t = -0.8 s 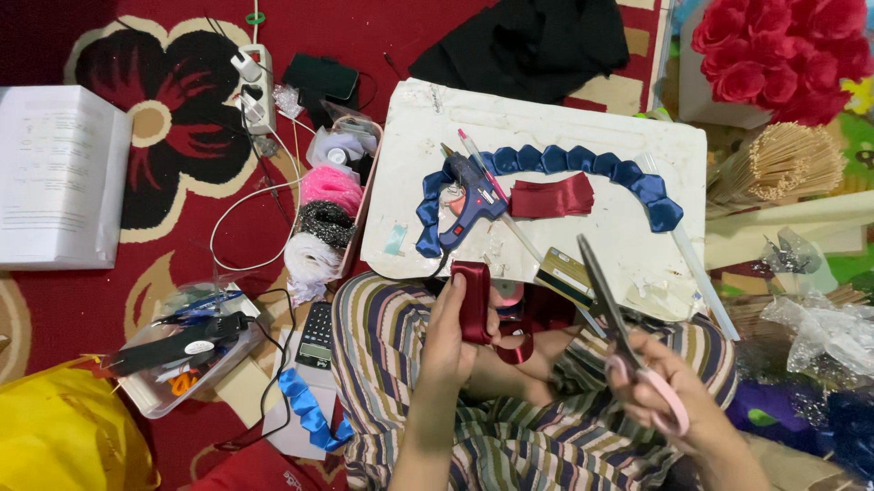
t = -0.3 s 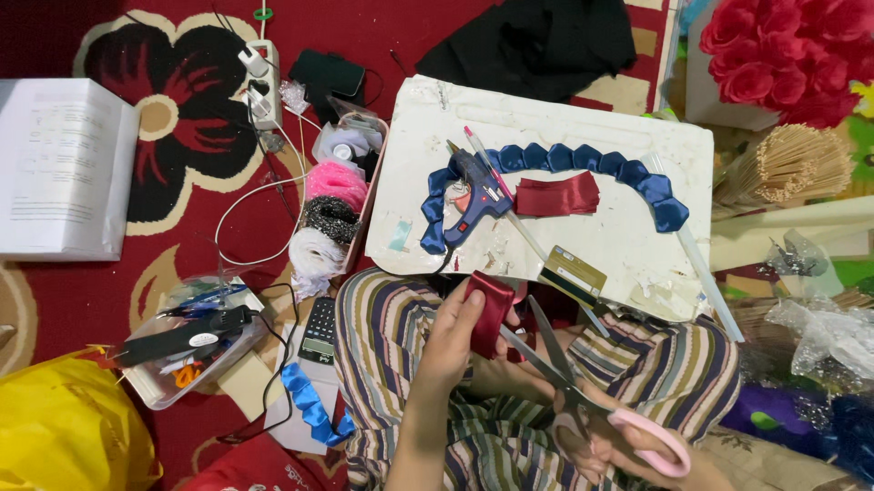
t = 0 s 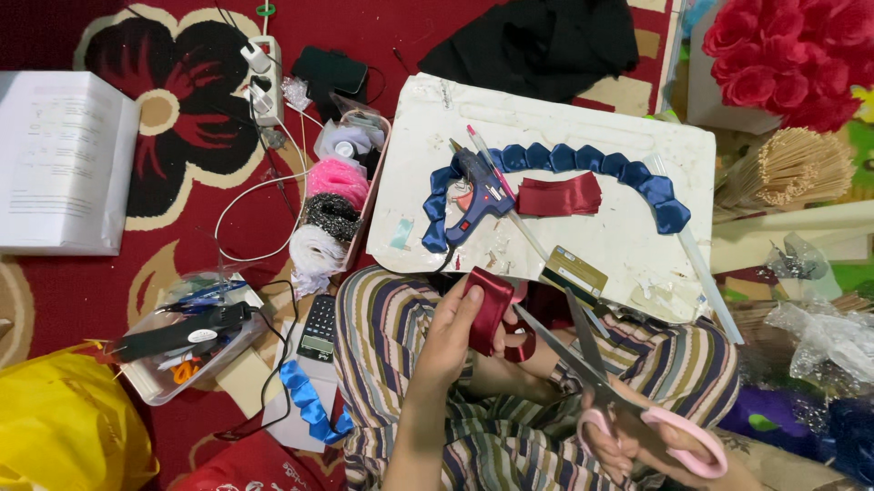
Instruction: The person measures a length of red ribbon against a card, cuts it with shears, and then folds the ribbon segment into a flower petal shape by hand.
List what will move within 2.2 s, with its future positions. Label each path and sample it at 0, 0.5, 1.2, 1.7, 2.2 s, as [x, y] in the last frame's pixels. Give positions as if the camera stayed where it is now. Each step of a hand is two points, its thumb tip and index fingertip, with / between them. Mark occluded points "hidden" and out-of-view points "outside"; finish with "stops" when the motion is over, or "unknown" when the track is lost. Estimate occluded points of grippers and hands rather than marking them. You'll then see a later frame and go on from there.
pink-handled shears: [606, 393] [586, 367] [581, 360] [576, 357] [573, 360]
folded red satin ribbon length: [488, 310] [519, 338] [536, 341] stops
left hand: [475, 284]/[503, 292] [524, 325]/[532, 340] [540, 333]/[525, 361] [545, 333]/[544, 364] [544, 340]/[538, 368]
right hand: [586, 405]/[562, 431] [640, 397]/[577, 401] [631, 377]/[558, 383] [628, 377]/[580, 387] [612, 376]/[543, 385]

